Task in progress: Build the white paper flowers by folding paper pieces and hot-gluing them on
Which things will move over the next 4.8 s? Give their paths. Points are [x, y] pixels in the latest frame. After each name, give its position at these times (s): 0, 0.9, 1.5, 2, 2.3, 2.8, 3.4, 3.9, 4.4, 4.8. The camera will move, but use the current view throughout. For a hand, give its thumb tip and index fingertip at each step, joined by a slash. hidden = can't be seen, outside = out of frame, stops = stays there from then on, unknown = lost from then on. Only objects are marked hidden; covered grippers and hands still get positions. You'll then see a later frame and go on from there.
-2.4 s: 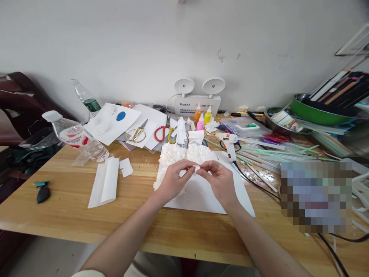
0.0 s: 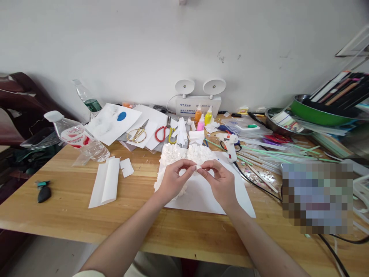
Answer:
small folded white paper piece: [197, 167] [196, 168] [197, 167] [198, 166] [200, 167] [199, 167] [198, 167] [189, 161] [183, 156] [183, 155]
white hot glue gun: [229, 144] [229, 144] [229, 144] [229, 144] [229, 144] [229, 144] [229, 144] [229, 142] [238, 145] [229, 164]
left hand: [195, 167]/[197, 168] [193, 167]/[196, 167] [194, 168]/[198, 168] [196, 170]/[197, 159] [199, 173]/[199, 167] [198, 173]/[199, 167] [198, 170]/[197, 168] [190, 162]/[190, 162] [182, 157]/[183, 156] [183, 156]/[184, 156]
right hand: [200, 169]/[202, 169] [198, 171]/[200, 168] [199, 170]/[201, 170] [199, 169]/[200, 167] [201, 168]/[202, 164] [202, 169]/[198, 164] [200, 170]/[200, 169] [227, 149]/[234, 149] [225, 152]/[225, 156] [217, 171]/[215, 172]

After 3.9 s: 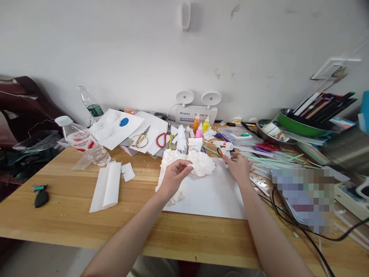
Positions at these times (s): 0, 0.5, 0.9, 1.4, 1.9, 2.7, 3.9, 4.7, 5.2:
small folded white paper piece: [191, 165] [186, 161] stops
white hot glue gun: [226, 148] [234, 152] [227, 168] [219, 168] stops
left hand: [192, 166]/[192, 166] [185, 162]/[186, 161] [186, 161]/[186, 161] [186, 162]/[187, 163] [187, 162]/[187, 164] [188, 163]/[187, 165] [187, 162]/[186, 163] stops
right hand: [225, 156]/[230, 155] [223, 157]/[223, 161] [217, 175]/[214, 176] [212, 179]/[211, 184] [212, 179]/[213, 185] [214, 181]/[216, 184] [214, 181]/[218, 187] stops

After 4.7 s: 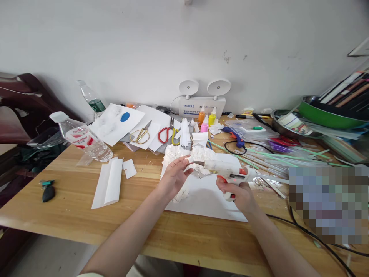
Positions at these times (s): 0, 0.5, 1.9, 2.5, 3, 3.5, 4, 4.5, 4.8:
small folded white paper piece: [190, 158] [190, 159] [158, 207] [164, 206] [166, 203] [161, 204] hidden hidden hidden
white hot glue gun: [227, 167] [227, 167] [236, 147] stops
left hand: [187, 160]/[187, 160] [187, 159]/[187, 160] [164, 204]/[164, 207] [166, 201]/[167, 205] [168, 200]/[168, 203] [164, 203]/[168, 199] [166, 202]/[170, 200] [166, 204]/[171, 202] [165, 203]/[172, 203]
right hand: [219, 183]/[224, 188] [219, 182]/[223, 188] [246, 159]/[256, 150] [247, 161]/[253, 152] [247, 162]/[252, 153] [247, 162]/[249, 154] stops

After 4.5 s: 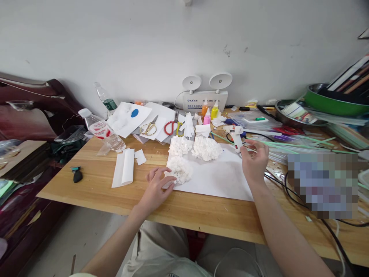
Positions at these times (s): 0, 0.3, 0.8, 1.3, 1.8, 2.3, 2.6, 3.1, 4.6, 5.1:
thin wooden stick: [260, 160] [260, 160] [260, 160] [260, 160] [262, 164] [269, 170] [191, 194] [184, 193] stops
left hand: [172, 183]/[176, 182] [171, 182]/[177, 182] [171, 183]/[175, 181] [168, 179]/[173, 175] [165, 179]/[171, 176] [167, 179]/[172, 175] [168, 180]/[174, 177] [169, 183]/[175, 178] stops
right hand: [243, 147]/[245, 141] [243, 147]/[245, 140] [245, 147]/[246, 141] [261, 162]/[261, 162] [263, 166]/[264, 169] [262, 168]/[262, 168] [199, 196]/[196, 196] [189, 194]/[185, 195] stops

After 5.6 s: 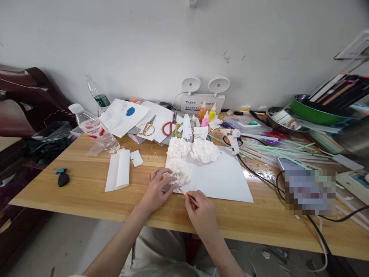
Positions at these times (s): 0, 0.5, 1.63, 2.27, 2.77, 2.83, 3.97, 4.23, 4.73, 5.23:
thin wooden stick: [189, 197] [189, 197] [260, 177] [256, 175] stops
left hand: [172, 184]/[177, 181] [172, 184]/[176, 181] [169, 184]/[175, 179] [164, 185]/[170, 178] stops
right hand: [189, 195]/[185, 197] [190, 196]/[186, 198] [256, 175]/[254, 173] [200, 133]/[197, 133] unknown

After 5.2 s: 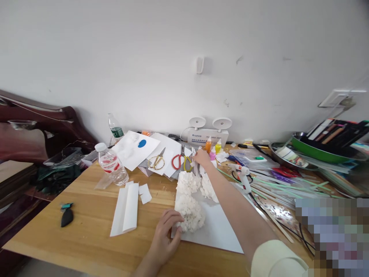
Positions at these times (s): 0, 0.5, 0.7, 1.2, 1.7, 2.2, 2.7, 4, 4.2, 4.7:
white paper strip: hidden [196, 155] [198, 149] [209, 182] [215, 194] [212, 198] stops
left hand: [180, 228]/[185, 223] [180, 227]/[185, 223] [179, 228]/[183, 224] [213, 182]/[216, 188] [219, 197]/[214, 205] [212, 197]/[207, 206] [206, 194]/[208, 198] [206, 196]/[207, 200] [207, 197]/[209, 198] [210, 197]/[212, 200]

